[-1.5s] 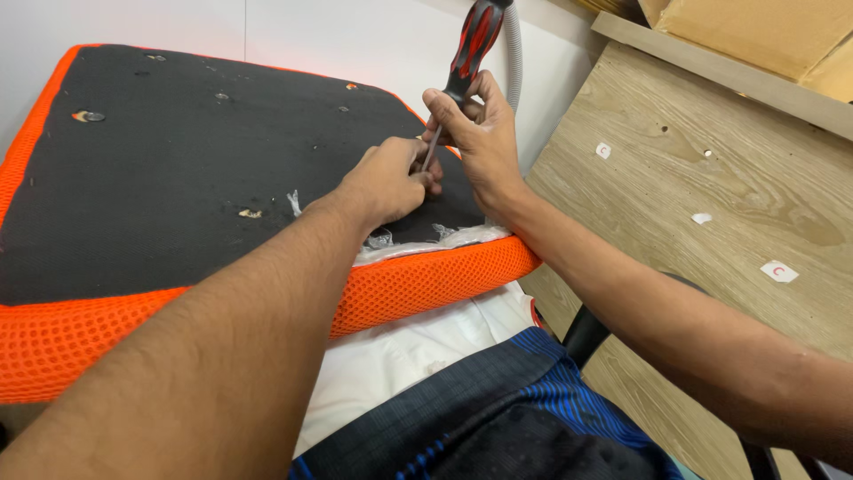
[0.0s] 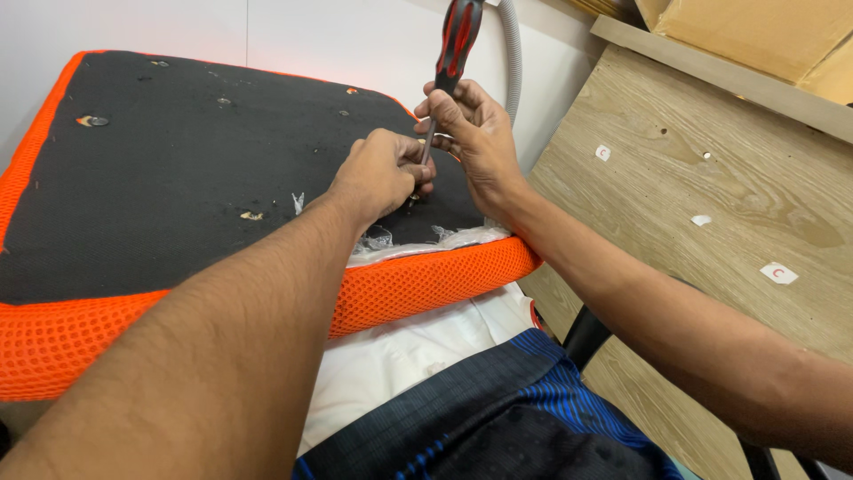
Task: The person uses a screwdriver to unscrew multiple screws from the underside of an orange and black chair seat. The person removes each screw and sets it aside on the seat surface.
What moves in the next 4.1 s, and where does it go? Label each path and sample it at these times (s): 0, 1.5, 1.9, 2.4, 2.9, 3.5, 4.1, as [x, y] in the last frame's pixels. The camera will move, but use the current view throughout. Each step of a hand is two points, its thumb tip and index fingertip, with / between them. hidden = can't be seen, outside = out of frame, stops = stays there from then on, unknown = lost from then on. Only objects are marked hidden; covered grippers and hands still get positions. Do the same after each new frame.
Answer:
left hand: [426, 168]/[431, 177] [424, 174]/[428, 183] [422, 175]/[428, 187] [418, 201]/[416, 190] [410, 197]/[417, 190] [420, 184]/[426, 181] [419, 191]/[416, 181]

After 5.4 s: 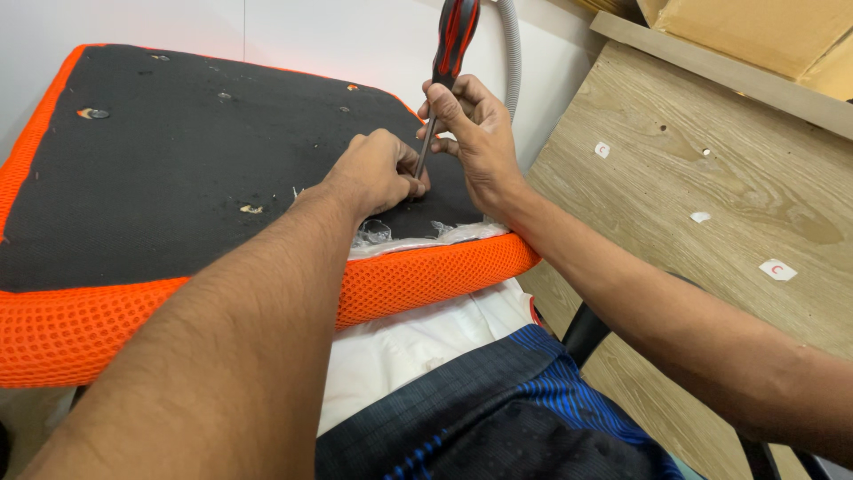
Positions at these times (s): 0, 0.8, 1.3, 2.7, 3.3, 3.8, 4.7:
red and black screwdriver: [444, 77] [446, 79] [458, 85] [399, 139] [433, 123] [438, 134] [443, 110]
orange and black chair seat: [247, 189] [247, 189] [247, 189] [247, 189] [267, 188] [286, 190] [295, 185]
left hand: [419, 192]/[422, 191] [423, 205]/[415, 195] [420, 202]/[424, 192] [410, 189]/[425, 186] [375, 145]/[386, 142] [150, 119]/[78, 137] [131, 111]/[126, 106]
right hand: [434, 92]/[430, 97] [445, 92]/[426, 89] [437, 98]/[463, 106] [402, 141]/[402, 170] [420, 119]/[426, 140] [429, 133]/[433, 147] [436, 101]/[437, 121]

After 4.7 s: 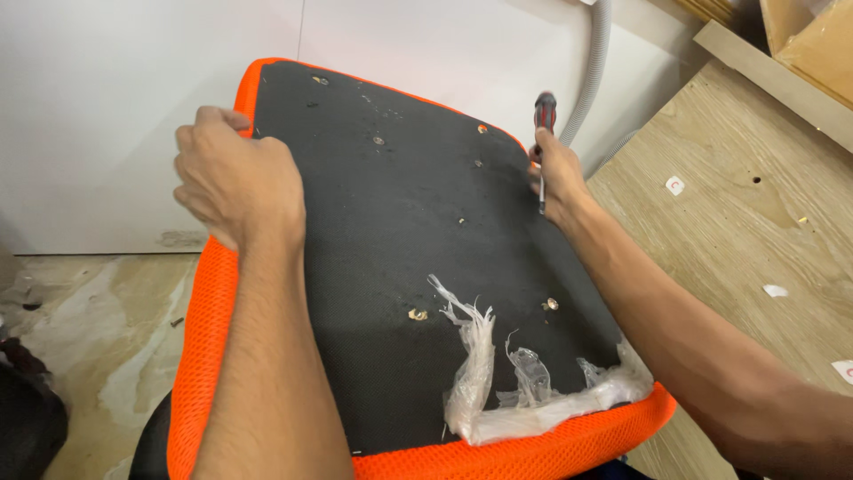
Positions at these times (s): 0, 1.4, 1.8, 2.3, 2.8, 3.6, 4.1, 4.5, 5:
red and black screwdriver: [544, 143] [347, 42] [348, 46] [357, 42] [336, 55] [326, 55] [319, 52] stops
orange and black chair seat: [407, 247] [397, 269] stops
left hand: [246, 146]/[240, 137] [283, 151]/[287, 125] [324, 143]/[322, 132] [322, 152]/[327, 144] [337, 141]/[338, 135] [338, 149]/[322, 147] [332, 149]/[315, 149] [324, 151]/[311, 144] [313, 155]/[304, 144]
right hand: [538, 132]/[534, 153] [346, 41]/[322, 47] [332, 52]/[328, 30] [332, 8]/[343, 60] [315, 23]/[331, 55] [331, 53]/[320, 36] [312, 53]/[304, 41] [318, 56]/[307, 48] [310, 52]/[305, 49]

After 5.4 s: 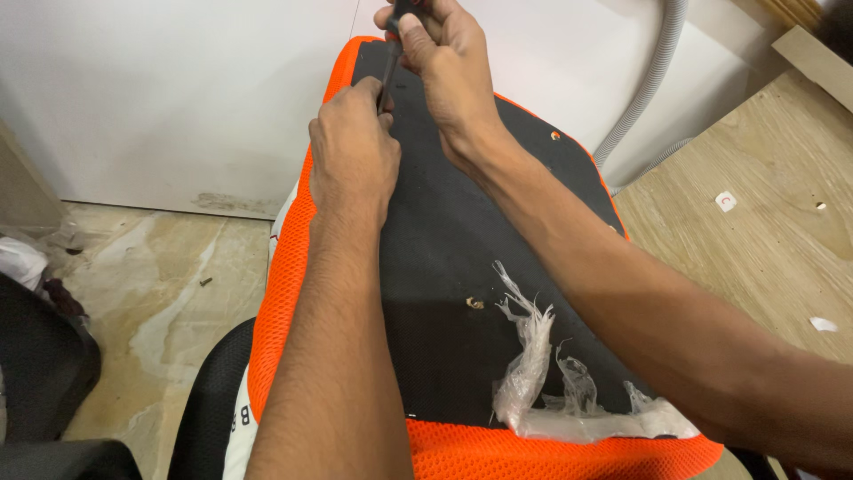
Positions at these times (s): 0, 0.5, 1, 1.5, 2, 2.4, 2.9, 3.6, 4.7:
red and black screwdriver: [399, 17] [400, 30] [400, 36] [419, 39] [413, 39] [412, 35] [415, 40] [403, 41] [428, 19]
left hand: [386, 126]/[384, 119] [383, 120]/[366, 109] [383, 108]/[380, 110] [404, 115]/[395, 113] [403, 119]/[387, 118] [401, 109]/[398, 112] [407, 115]/[388, 122] [404, 109]/[386, 112] [403, 101]/[400, 97]
right hand: [404, 18]/[388, 12] [389, 11]/[385, 29] [390, 22]/[390, 37] [424, 28]/[417, 25] [413, 20]/[411, 39] [413, 22]/[404, 34] [403, 24]/[405, 38] [404, 27]/[402, 35] [423, 24]/outside

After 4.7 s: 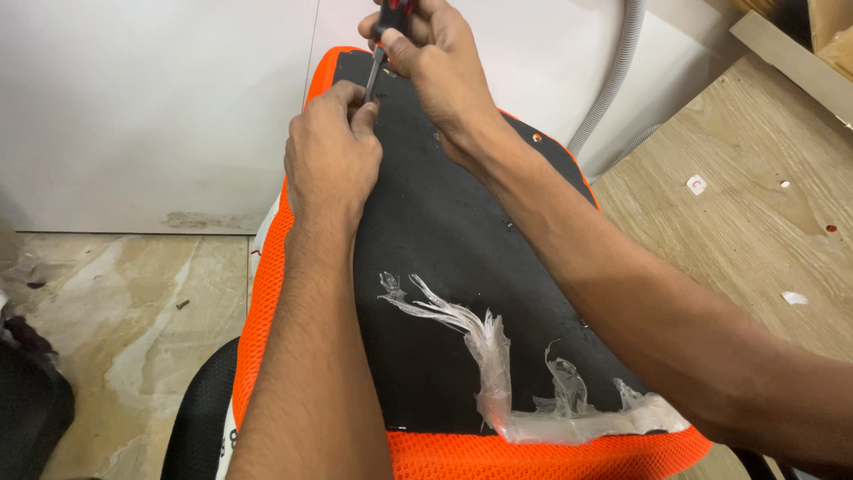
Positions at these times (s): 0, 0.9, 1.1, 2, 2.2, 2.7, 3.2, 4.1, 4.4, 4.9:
red and black screwdriver: [389, 24] [389, 39] [376, 40] [255, 42] [254, 41] [262, 44] [268, 46] [277, 43] stops
left hand: [370, 108]/[367, 103] [383, 110]/[378, 105] [376, 104]/[372, 104] [272, 75]/[281, 90] [268, 74]/[279, 89] [273, 72]/[284, 90] [278, 73]/[287, 89] [289, 78]/[294, 91] stops
right hand: [383, 29]/[377, 4] [389, 39]/[383, 37] [372, 35]/[376, 41] [343, 153]/[329, 128] [343, 148]/[331, 131] [346, 153]/[328, 124] [340, 152]/[336, 122] [349, 148]/[340, 133] [344, 149]/[331, 121] [348, 151]/[329, 119]

